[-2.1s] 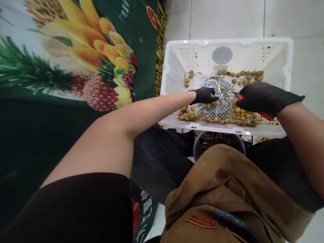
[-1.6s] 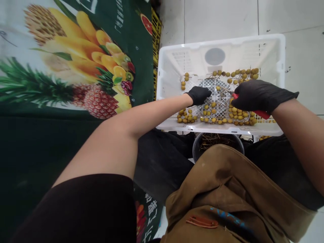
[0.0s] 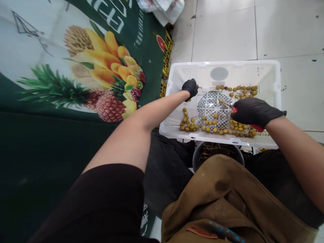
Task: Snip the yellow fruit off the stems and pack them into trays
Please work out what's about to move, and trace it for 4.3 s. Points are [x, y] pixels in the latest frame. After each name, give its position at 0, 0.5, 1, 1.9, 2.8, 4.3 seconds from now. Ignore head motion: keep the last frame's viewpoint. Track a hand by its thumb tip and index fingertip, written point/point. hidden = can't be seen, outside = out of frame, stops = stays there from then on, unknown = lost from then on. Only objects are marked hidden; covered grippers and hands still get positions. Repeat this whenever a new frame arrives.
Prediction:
red-handled snips: [237, 112] [237, 111] [235, 113] [222, 117] [216, 117] [231, 101]
small sprig of yellow fruit: hidden hidden hidden [192, 94] [191, 101] hidden
left hand: [198, 89]/[196, 86] [190, 98]/[190, 92] [195, 107]/[193, 94] [195, 96]/[194, 92] [198, 102]/[192, 97] [187, 119]/[191, 114]
right hand: [233, 116]/[237, 115] [231, 115]/[237, 115] [228, 118]/[234, 116] [214, 119]/[217, 122] [209, 119]/[211, 123] [221, 103]/[225, 108]

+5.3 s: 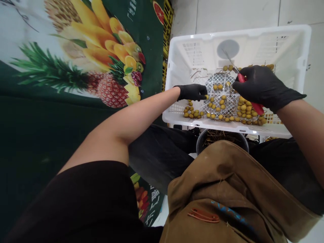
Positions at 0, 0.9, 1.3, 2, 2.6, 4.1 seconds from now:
red-handled snips: [244, 82] [240, 90] [241, 91] [241, 92] [240, 92] [240, 96]
left hand: [203, 101]/[204, 98] [196, 110]/[202, 108] [207, 97]/[207, 92] [203, 107]/[201, 105] [202, 110]/[203, 108] [215, 110]/[211, 111]
right hand: [231, 85]/[235, 88] [234, 92]/[234, 94] [234, 93]/[236, 95] [232, 95]/[234, 95] [231, 95]/[235, 94] [233, 99]/[236, 97]

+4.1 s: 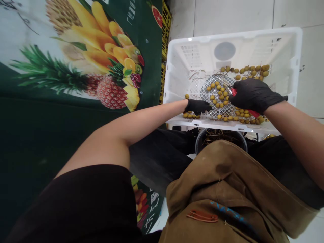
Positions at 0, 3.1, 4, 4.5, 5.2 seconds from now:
red-handled snips: [237, 95] [239, 93] [233, 103] [235, 103] [233, 105]
left hand: [213, 110]/[210, 112] [192, 107]/[190, 103] [214, 91]/[219, 91] [212, 87]/[215, 83] [206, 103]/[207, 99]
right hand: [230, 98]/[234, 96] [235, 95]/[238, 93] [227, 105]/[230, 100] [233, 108]/[234, 104] [231, 107]/[234, 105]

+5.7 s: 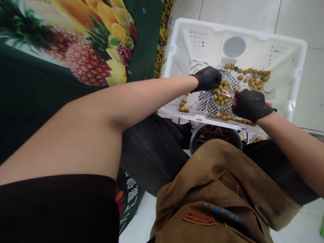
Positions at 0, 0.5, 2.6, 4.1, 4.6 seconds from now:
red-handled snips: [240, 101] hidden [239, 101] [240, 98] [244, 94]
left hand: [216, 86]/[219, 86] [223, 87]/[225, 87] [181, 115]/[185, 112] unknown

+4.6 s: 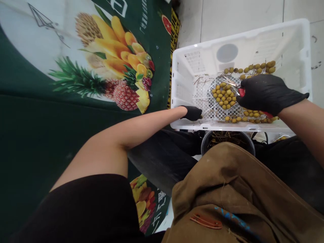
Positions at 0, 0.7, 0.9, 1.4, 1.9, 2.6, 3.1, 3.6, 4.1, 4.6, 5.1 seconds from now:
red-handled snips: [245, 94] [254, 84] [256, 81] [275, 66] [273, 66] [277, 57] [313, 43] [273, 66] [273, 68] [280, 56] [276, 55]
clear plastic tray: [224, 94] [224, 94] [224, 94] [225, 94] [218, 95] [206, 92] stops
left hand: [202, 119]/[200, 117] [221, 91]/[223, 89] [219, 92]/[222, 88] [221, 95]/[214, 95] [215, 94]/[209, 85] [235, 93]/[240, 83] [235, 86]/[238, 83] [212, 67]/[206, 80] [202, 87]/[203, 80] [237, 76]/[242, 68] [237, 82]/[243, 74]
right hand: [240, 97]/[244, 95] [241, 93]/[247, 86] [247, 88]/[253, 85] [262, 72]/[273, 74] [264, 72]/[270, 75] [270, 62]/[273, 64] [297, 50]/[303, 54] [264, 72]/[268, 73] [262, 73]/[268, 75] [269, 62]/[274, 64] [264, 64]/[268, 60]

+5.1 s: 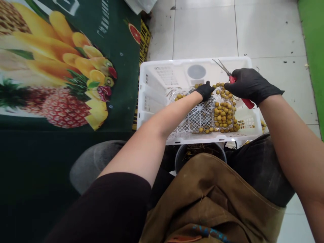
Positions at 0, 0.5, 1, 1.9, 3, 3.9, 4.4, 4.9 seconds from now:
red-handled snips: [233, 81] [225, 93] [209, 109] [239, 74] [237, 75] [207, 109] [212, 103] [223, 89]
short stem with yellow fruit: hidden [196, 85] [188, 95] [178, 105] hidden hidden hidden hidden
left hand: [209, 97]/[213, 91] [197, 89]/[193, 84] [193, 100]/[187, 95] [188, 106]/[186, 99] [211, 92]/[210, 91] [190, 97]/[182, 100] [182, 109]/[178, 107] unknown
right hand: [225, 87]/[228, 84] [219, 99]/[223, 99] [202, 113]/[205, 114] [230, 76]/[230, 80] [230, 78]/[232, 78] [199, 114]/[202, 115] [204, 108]/[206, 110] [217, 95]/[220, 99]

